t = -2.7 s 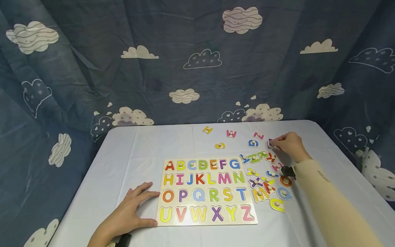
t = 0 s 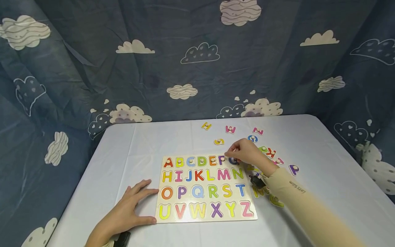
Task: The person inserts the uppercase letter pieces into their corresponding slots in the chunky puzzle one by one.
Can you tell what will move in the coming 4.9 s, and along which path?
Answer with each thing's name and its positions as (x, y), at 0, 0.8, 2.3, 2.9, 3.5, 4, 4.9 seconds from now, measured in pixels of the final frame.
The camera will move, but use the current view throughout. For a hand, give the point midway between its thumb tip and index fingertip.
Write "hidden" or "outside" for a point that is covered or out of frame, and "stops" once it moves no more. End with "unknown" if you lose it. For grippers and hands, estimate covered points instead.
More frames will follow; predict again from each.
blue letter G piece: (252, 139) (252, 139) (251, 138) (243, 142) (233, 158) stops
right hand: (233, 154) (259, 139) (255, 139) (248, 142) (239, 157) (238, 160) (223, 133)

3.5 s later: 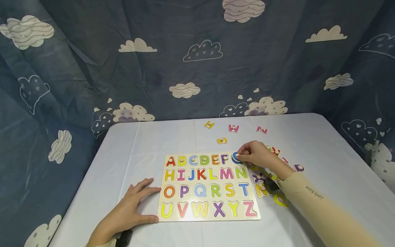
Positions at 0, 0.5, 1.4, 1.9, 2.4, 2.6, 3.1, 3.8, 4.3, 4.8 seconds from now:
yellow letter H piece: (209, 125) (209, 125) (209, 125) (209, 125) (209, 125) (208, 125) (209, 125) (203, 136) (193, 153) (175, 170)
right hand: (243, 157) (241, 159) (226, 132) (218, 126) (215, 125) (214, 126) (216, 126) (209, 136) (199, 154) (183, 170)

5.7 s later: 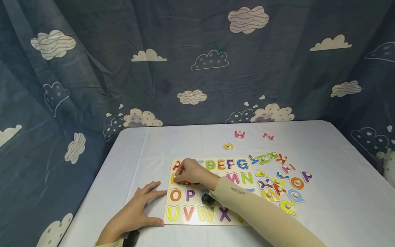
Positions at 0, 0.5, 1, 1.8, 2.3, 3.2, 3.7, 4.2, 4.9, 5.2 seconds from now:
pink letter I piece: (288, 168) (288, 168) (288, 168) (288, 168) (288, 168) (287, 169) (283, 166) (257, 163) (214, 172) (198, 177)
right hand: (181, 180) (193, 170) (219, 154) (275, 150) (295, 158) (295, 169) (291, 166) (263, 164) (221, 172) (205, 177)

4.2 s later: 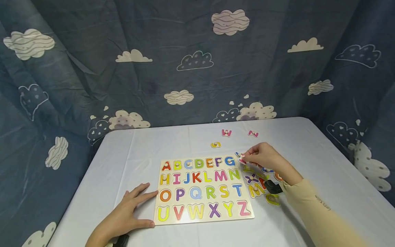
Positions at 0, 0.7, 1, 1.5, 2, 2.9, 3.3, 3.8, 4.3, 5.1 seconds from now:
pink letter I piece: (243, 159) (202, 169) (187, 175) (176, 178) stops
right hand: (249, 159) (209, 169) (194, 175) (185, 178) (183, 178) (229, 165) (257, 164) (273, 170) (271, 170) (271, 167)

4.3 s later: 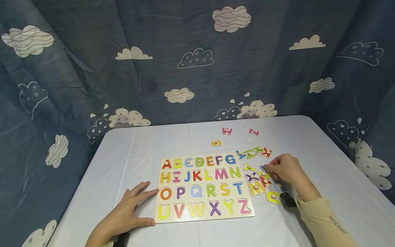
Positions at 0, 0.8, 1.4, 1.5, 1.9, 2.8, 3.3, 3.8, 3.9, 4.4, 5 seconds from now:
blue letter J piece: (265, 168) (266, 166) (256, 165) (253, 165) (239, 167) (199, 174) (187, 176) stops
right hand: (271, 169) (272, 166) (262, 165) (258, 164) (244, 164) (206, 171) (194, 176) (194, 176) (194, 176) (214, 166) (270, 149)

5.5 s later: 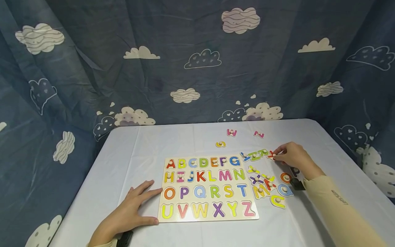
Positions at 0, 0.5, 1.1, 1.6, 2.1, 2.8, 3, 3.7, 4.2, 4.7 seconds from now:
red letter K piece: (272, 155) (277, 157) (277, 157) (276, 157) (274, 155) (251, 159) (242, 162) (215, 171) (201, 175) (200, 174)
right hand: (279, 157) (284, 159) (283, 158) (280, 158) (278, 156) (255, 160) (247, 162) (220, 171) (206, 175) (204, 176)

